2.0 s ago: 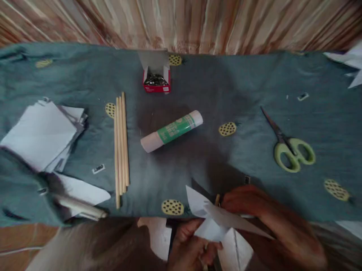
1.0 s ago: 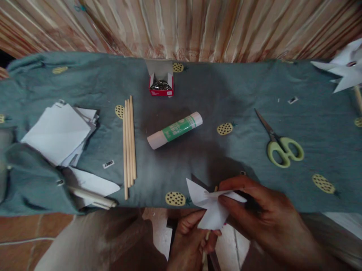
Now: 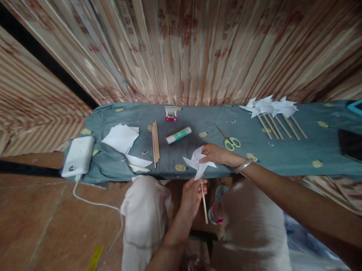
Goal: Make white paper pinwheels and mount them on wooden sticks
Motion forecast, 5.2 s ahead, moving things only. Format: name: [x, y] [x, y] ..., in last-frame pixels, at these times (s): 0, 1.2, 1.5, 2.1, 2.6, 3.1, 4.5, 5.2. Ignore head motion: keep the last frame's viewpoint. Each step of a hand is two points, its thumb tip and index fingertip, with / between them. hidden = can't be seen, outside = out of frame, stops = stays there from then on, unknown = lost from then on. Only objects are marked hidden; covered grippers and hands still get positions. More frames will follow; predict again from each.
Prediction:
white paper pinwheel on a wooden stick: [200, 163] [199, 164] [199, 163] [199, 163] [200, 154] [202, 112] [221, 117] [220, 114]
left hand: [204, 178]/[203, 177] [205, 177]/[203, 177] [204, 177]/[204, 178] [205, 179]/[203, 177] [205, 168]/[204, 168] [208, 125]/[208, 127] [221, 137]/[218, 138] [221, 134]/[218, 136]
right hand: [199, 164]/[195, 161] [198, 164]/[198, 161] [198, 164]/[197, 162] [197, 164]/[201, 161] [199, 150]/[197, 150] [214, 136]/[208, 143] [231, 120]/[230, 124] [224, 123]/[225, 131]

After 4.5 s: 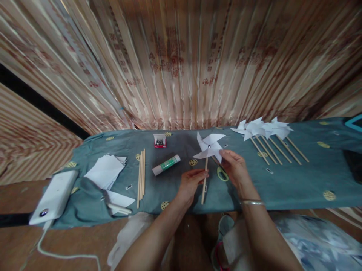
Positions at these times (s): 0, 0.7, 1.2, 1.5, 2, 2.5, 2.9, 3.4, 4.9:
right hand: [220, 152]/[220, 155] [211, 156]/[215, 163] [220, 151]/[217, 155] [226, 149]/[227, 152] [219, 153]/[220, 155] [212, 156]/[215, 162] [207, 159]/[211, 167] [229, 148]/[228, 154] [213, 156]/[216, 161]

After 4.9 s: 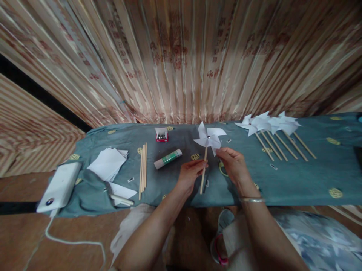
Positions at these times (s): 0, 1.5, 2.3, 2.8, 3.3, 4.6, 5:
white paper pinwheel on a wooden stick: [208, 138] [221, 145] [221, 146] [219, 145] [220, 145] [214, 142] [215, 142]
left hand: [209, 162]/[206, 161] [217, 169]/[215, 170] [218, 170]/[216, 170] [217, 169]/[214, 168] [217, 168]/[215, 168] [213, 166]/[211, 165] [213, 166]/[211, 165]
right hand: [216, 150]/[218, 155] [232, 141]/[223, 140] [225, 143]/[224, 145] [221, 145]/[222, 144] [223, 145]/[224, 144] [227, 143]/[226, 144] [221, 147]/[223, 146]

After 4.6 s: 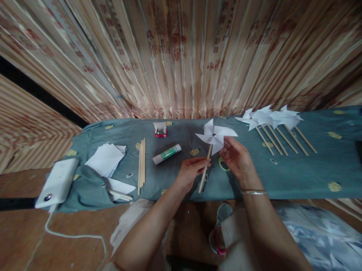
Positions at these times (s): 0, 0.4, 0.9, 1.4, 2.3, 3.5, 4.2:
white paper pinwheel on a wooden stick: [214, 136] [215, 137] [214, 136] [214, 136] [208, 134] [216, 136] [197, 126]
left hand: [213, 161]/[211, 160] [213, 161]/[211, 160] [212, 161]/[210, 160] [212, 161]/[210, 160] [209, 159]/[207, 158] [213, 163]/[211, 162] [202, 156]/[201, 154]
right hand: [227, 137]/[226, 139] [220, 142]/[222, 141] [216, 144]/[218, 142] [233, 135]/[228, 138] [218, 144]/[218, 146] [228, 139]/[224, 144] [194, 177]/[199, 182]

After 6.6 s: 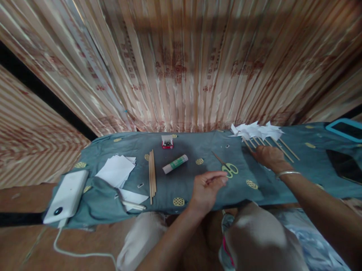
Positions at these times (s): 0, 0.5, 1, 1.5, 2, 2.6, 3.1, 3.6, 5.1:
white paper square: [115, 171] [115, 171] [115, 171] [115, 171] [116, 169] [116, 168] [113, 168] [170, 162] [211, 188]
right hand: [253, 152]/[258, 153] [197, 171]/[200, 172] [196, 182]/[196, 184] [198, 183]/[199, 185] [200, 183]/[200, 184] [200, 184]/[200, 184] [200, 183]/[200, 183] [206, 177]/[204, 177] [205, 168]/[202, 167]

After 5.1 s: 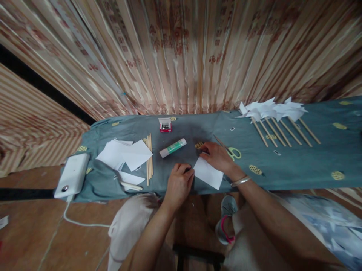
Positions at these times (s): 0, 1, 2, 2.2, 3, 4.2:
white paper square: [208, 172] [211, 170] [202, 165] [204, 167] [205, 164] [210, 167]
left hand: [193, 174]/[197, 173] [204, 171]/[199, 153] [192, 173]/[198, 166] [190, 176]/[200, 173] [197, 169]/[200, 170] [199, 176]/[204, 175]
right hand: [203, 153]/[201, 151] [214, 150]/[209, 149] [209, 176]/[200, 175] [211, 178]/[202, 177] [215, 166]/[213, 169] [238, 187]/[233, 187]

